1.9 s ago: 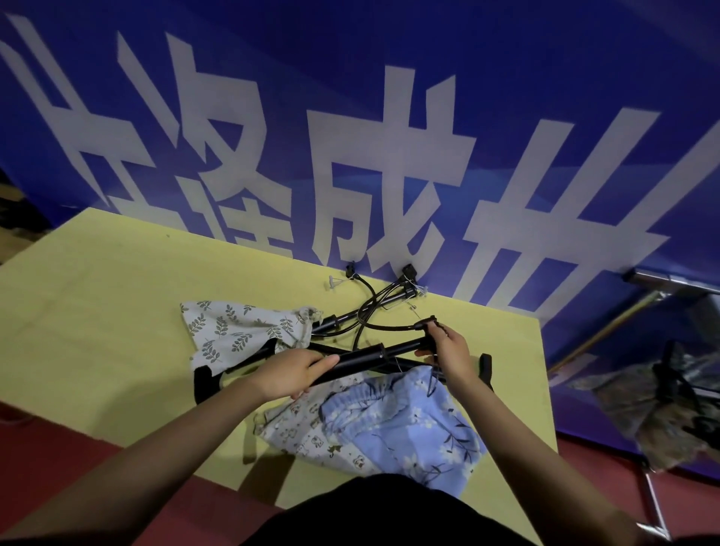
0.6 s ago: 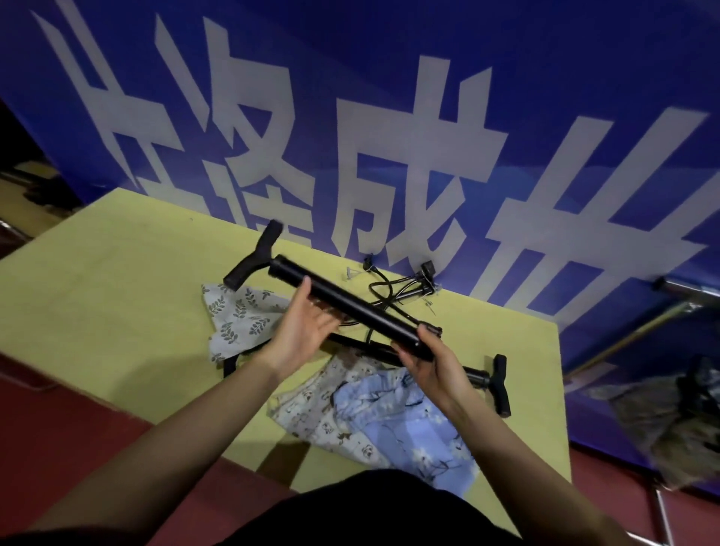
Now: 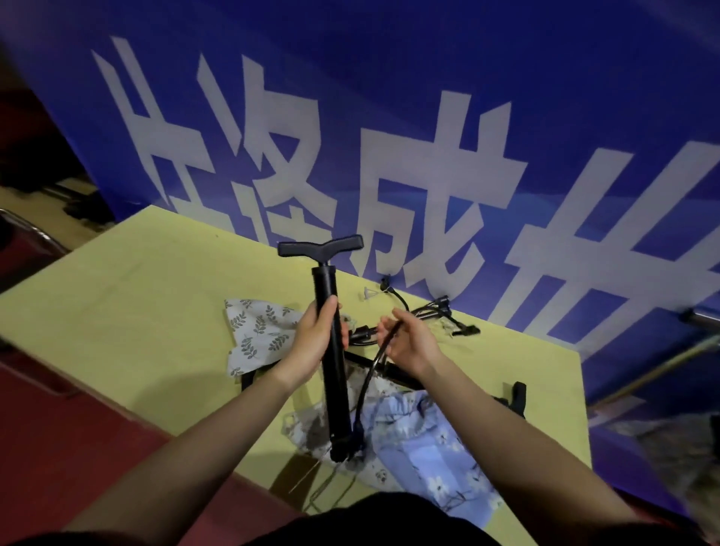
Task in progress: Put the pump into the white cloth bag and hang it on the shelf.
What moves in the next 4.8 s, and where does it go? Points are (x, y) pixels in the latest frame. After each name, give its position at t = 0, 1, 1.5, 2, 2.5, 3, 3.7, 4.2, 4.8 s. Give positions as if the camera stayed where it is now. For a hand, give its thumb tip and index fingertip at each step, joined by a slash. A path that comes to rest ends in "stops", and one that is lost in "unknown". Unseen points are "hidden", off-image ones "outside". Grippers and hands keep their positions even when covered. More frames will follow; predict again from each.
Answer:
black hand pump with white logo: (333, 351) (341, 396) (354, 409) (350, 416) (358, 416) (363, 413) (350, 436) (339, 437) (339, 427)
left hand: (334, 298)/(339, 311) (375, 339)/(374, 347) (389, 352)/(392, 345) (397, 359)/(404, 366) (408, 356)/(413, 367) (417, 363)/(419, 374) (416, 388)/(411, 390) (405, 388)/(405, 397) (403, 386)/(403, 399)
right hand: (389, 313)/(384, 319) (430, 263)/(409, 273) (438, 259)/(416, 282) (451, 275)/(429, 302) (465, 286)/(453, 315) (471, 292)/(461, 319) (457, 315)/(450, 345) (423, 357)/(438, 364) (423, 354)/(432, 378)

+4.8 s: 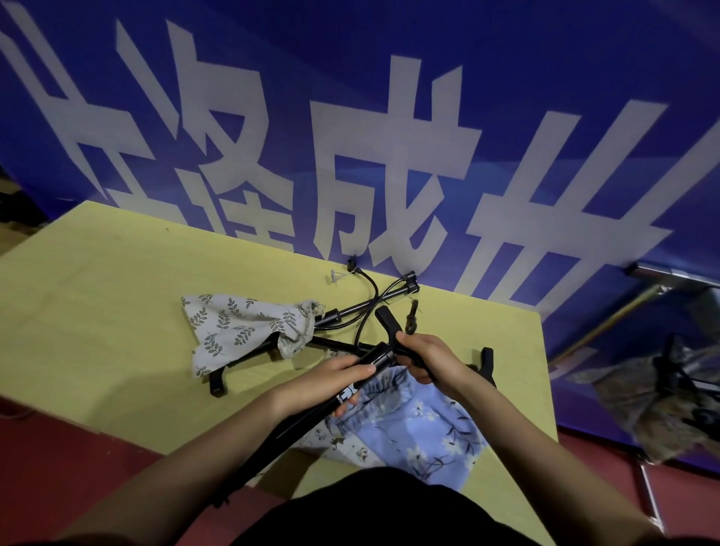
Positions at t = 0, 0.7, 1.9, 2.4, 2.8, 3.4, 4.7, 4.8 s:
black hand pump with white logo: (315, 414) (341, 345) (371, 323) (399, 344) (414, 349) (443, 337) (385, 370) (375, 384)
white leaf-print drawstring bag: (240, 328) (240, 328) (240, 328) (240, 328) (240, 328) (246, 316) (272, 335) (274, 334)
left hand: (376, 366)/(377, 379) (354, 335)/(355, 340) (301, 249)/(321, 259) (336, 283)/(353, 292) (333, 285)/(340, 297) (345, 323)/(319, 329) (284, 300)/(286, 317) (271, 301)/(272, 318)
right hand: (394, 333)/(404, 356) (406, 319)/(407, 335) (434, 341)/(442, 386) (355, 328)/(361, 324) (373, 331)/(375, 324) (396, 319)/(407, 329) (339, 350)/(341, 358) (330, 370)/(325, 368)

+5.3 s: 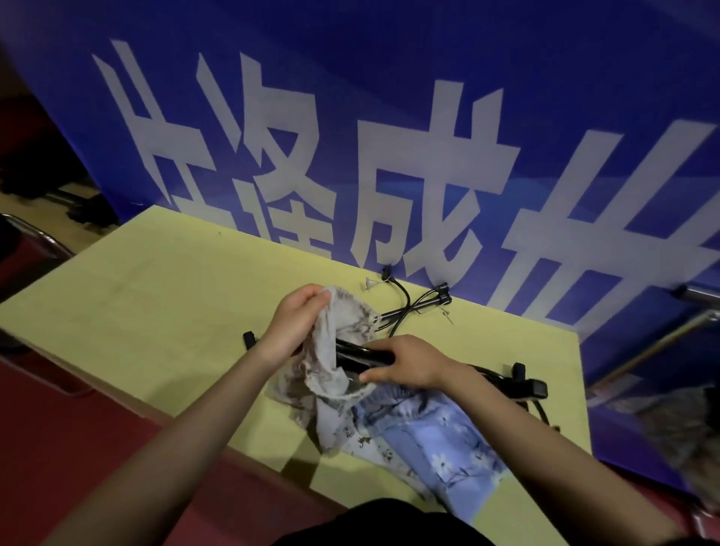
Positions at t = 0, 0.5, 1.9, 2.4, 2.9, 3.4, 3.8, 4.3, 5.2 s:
black hand pump with white logo: (411, 369) (418, 371) (430, 314) (393, 326) (392, 340) (386, 344) (373, 355) (350, 360) (371, 360)
white leaf-print drawstring bag: (326, 371) (326, 417) (373, 399) (365, 378) (369, 366) (358, 374) (352, 395) (339, 398) (365, 395)
left hand: (327, 291)/(331, 305) (361, 346)/(362, 366) (389, 328)/(397, 331) (374, 312)/(384, 315) (370, 277)/(383, 283) (352, 289)/(365, 295) (373, 285)/(376, 307) (333, 284)/(343, 298) (364, 311)/(363, 311)
right hand: (358, 374)/(357, 353) (375, 400)/(362, 353) (482, 238)/(470, 246) (428, 261)/(426, 265) (392, 321)/(398, 319) (391, 297)/(402, 302) (373, 331)/(377, 320) (373, 324)/(370, 324) (418, 281)/(421, 287)

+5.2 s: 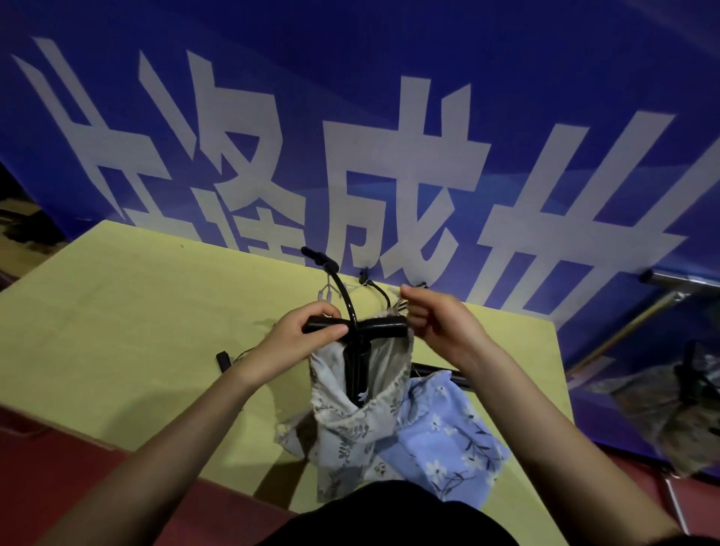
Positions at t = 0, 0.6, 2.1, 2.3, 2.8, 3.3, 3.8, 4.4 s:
black hand pump with white logo: (357, 377) (375, 364) (367, 320) (381, 312) (372, 333) (378, 330) (412, 329) (389, 325)
white leaf-print drawstring bag: (354, 419) (362, 416) (352, 394) (358, 400) (369, 385) (377, 385) (408, 386) (396, 389)
left hand: (346, 326)/(344, 325) (357, 345)/(352, 324) (301, 249)/(312, 254) (300, 256)/(306, 251) (333, 278)/(351, 287) (336, 294)/(356, 278) (386, 296)/(400, 268) (379, 296)/(393, 276)
right hand: (400, 288)/(403, 295) (384, 323)/(388, 302) (389, 320)/(375, 294) (401, 316)/(390, 290) (392, 334)/(380, 308) (404, 316)/(392, 310) (432, 260)/(421, 259) (407, 283)/(391, 284)

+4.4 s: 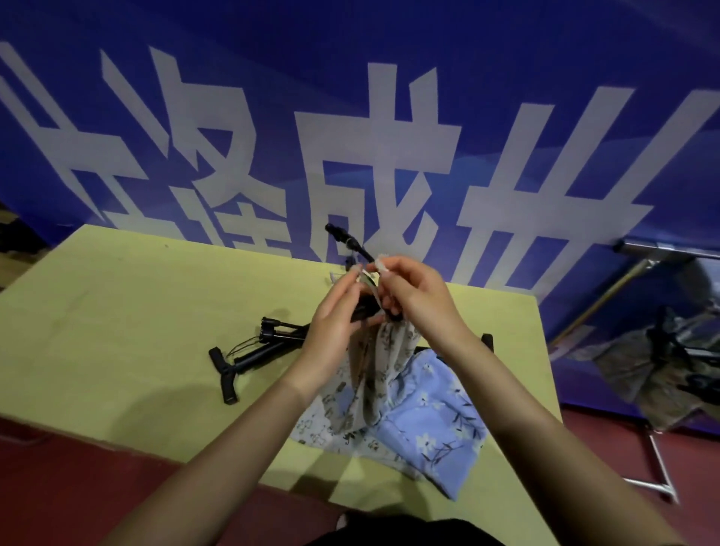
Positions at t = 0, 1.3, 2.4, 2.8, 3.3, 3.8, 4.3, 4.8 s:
black hand pump with white logo: (368, 312) (700, 369) outside outside outside outside outside outside
white leaf-print drawstring bag: (377, 371) outside outside outside outside outside outside outside
left hand: (357, 284)/(370, 264) (698, 357)/(672, 301) outside outside outside outside outside outside
right hand: (382, 270)/(367, 272) outside outside outside outside outside outside outside

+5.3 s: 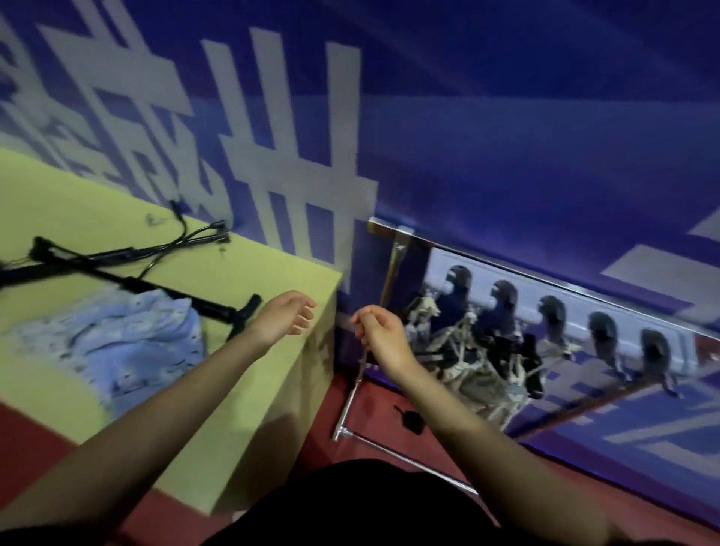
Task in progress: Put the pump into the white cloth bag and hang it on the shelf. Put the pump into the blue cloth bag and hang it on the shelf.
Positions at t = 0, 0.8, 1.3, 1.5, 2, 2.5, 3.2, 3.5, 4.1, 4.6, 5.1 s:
blue floral drawstring bag: (135, 343) (187, 373) (204, 319) (206, 268) (211, 309) (165, 303) (154, 323) (163, 318) (170, 345) (176, 335) (147, 352)
small metal inflation needle: (214, 259) (214, 259) (214, 259) (214, 259) (214, 259) (214, 259) (214, 259) (214, 259) (214, 259) (168, 247) (82, 319)
left hand: (305, 304)/(317, 311) (133, 332)/(124, 343) (98, 248)/(108, 275) (74, 204)/(94, 209) (116, 225)/(142, 236) (48, 227)/(55, 232) (36, 229)/(56, 248) (80, 220)/(97, 236) (115, 262)/(108, 265) (99, 259)/(111, 268) (22, 269)/(43, 283)
right hand: (369, 316)/(358, 324) (164, 314)/(162, 326) (151, 241)/(133, 245) (151, 188)/(111, 192) (171, 192)/(145, 209) (110, 224)/(103, 231) (119, 258)/(112, 271) (188, 259)/(181, 263) (216, 260)/(228, 266) (168, 257)/(166, 263) (84, 320)/(92, 328)

